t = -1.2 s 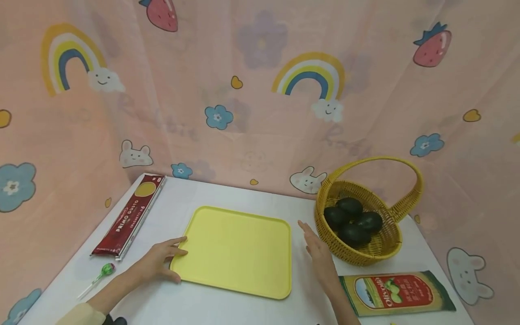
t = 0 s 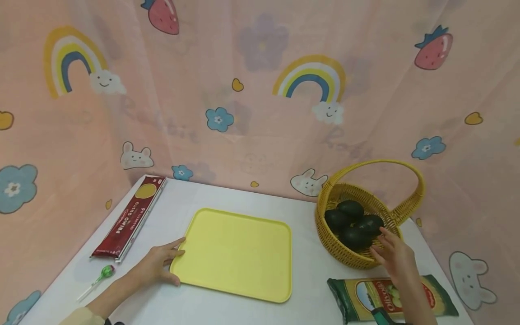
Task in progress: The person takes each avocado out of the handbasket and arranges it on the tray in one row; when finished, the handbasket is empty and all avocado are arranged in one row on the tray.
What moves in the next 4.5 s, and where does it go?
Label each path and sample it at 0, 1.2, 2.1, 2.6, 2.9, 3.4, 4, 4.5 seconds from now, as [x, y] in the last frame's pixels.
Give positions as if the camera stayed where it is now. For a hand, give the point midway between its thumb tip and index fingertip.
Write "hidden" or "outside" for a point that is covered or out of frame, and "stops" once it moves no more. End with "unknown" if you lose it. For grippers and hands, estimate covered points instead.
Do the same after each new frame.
dark green avocado: [356, 238] [347, 234] [350, 235] [355, 235] [356, 233] [358, 230] [357, 231] [342, 233]
right hand: [388, 223] [358, 223] [356, 225] [361, 227] unknown

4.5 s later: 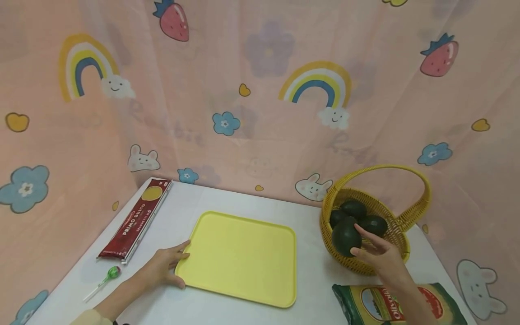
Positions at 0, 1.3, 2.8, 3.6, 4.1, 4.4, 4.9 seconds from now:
dark green avocado: [347, 237] [275, 231] [220, 219] [209, 217] stops
right hand: [359, 233] [286, 229] [232, 214] [220, 211] [221, 211] [223, 211] [233, 210]

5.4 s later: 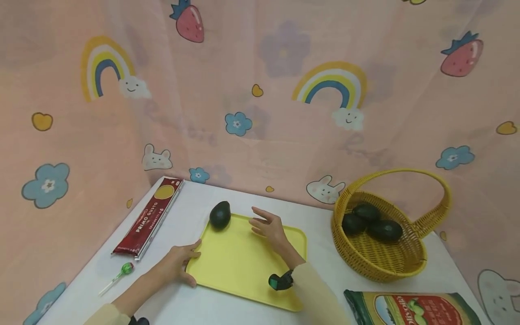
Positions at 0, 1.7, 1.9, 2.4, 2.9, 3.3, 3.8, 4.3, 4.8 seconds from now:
right hand: [259, 213] [360, 230] [371, 227] [371, 223] unknown

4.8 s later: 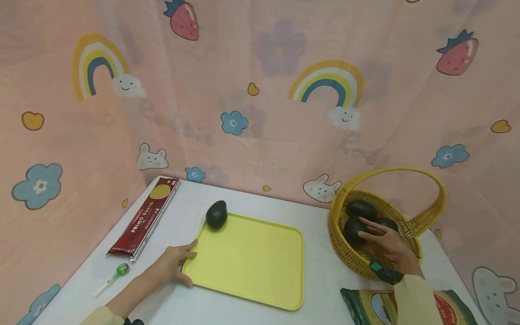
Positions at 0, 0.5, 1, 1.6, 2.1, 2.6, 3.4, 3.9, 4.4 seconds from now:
dark green avocado: [355, 231] [358, 232] [360, 230] [361, 231] [363, 228] [347, 229] [311, 227] [294, 226] [283, 224]
right hand: [364, 224] [368, 226] [371, 227] [374, 226] [377, 227] [361, 228] [324, 225] [306, 224] [295, 222]

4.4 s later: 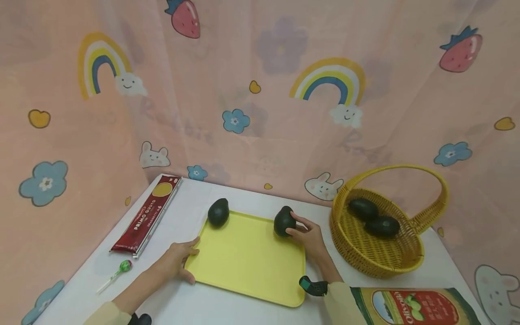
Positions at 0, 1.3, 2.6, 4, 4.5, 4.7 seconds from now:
dark green avocado: [284, 222] [260, 217] [236, 216] stops
right hand: [296, 221] [271, 215] [247, 213] [283, 222] [322, 225] [345, 225]

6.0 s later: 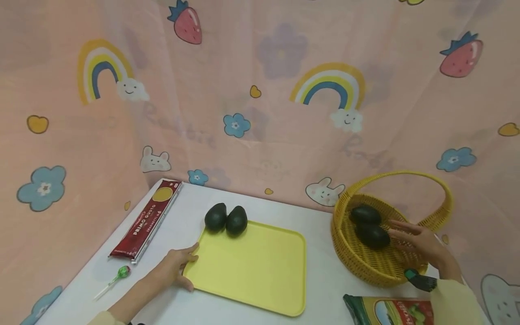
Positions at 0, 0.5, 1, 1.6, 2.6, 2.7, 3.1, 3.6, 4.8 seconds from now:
dark green avocado: [374, 237] [374, 240] [372, 240] [365, 240] [357, 239] [356, 239] [355, 237] [355, 237] [363, 240]
right hand: [393, 225] [388, 233] [382, 233] [375, 231] [365, 231] [365, 230] [365, 231] [364, 231] [374, 231]

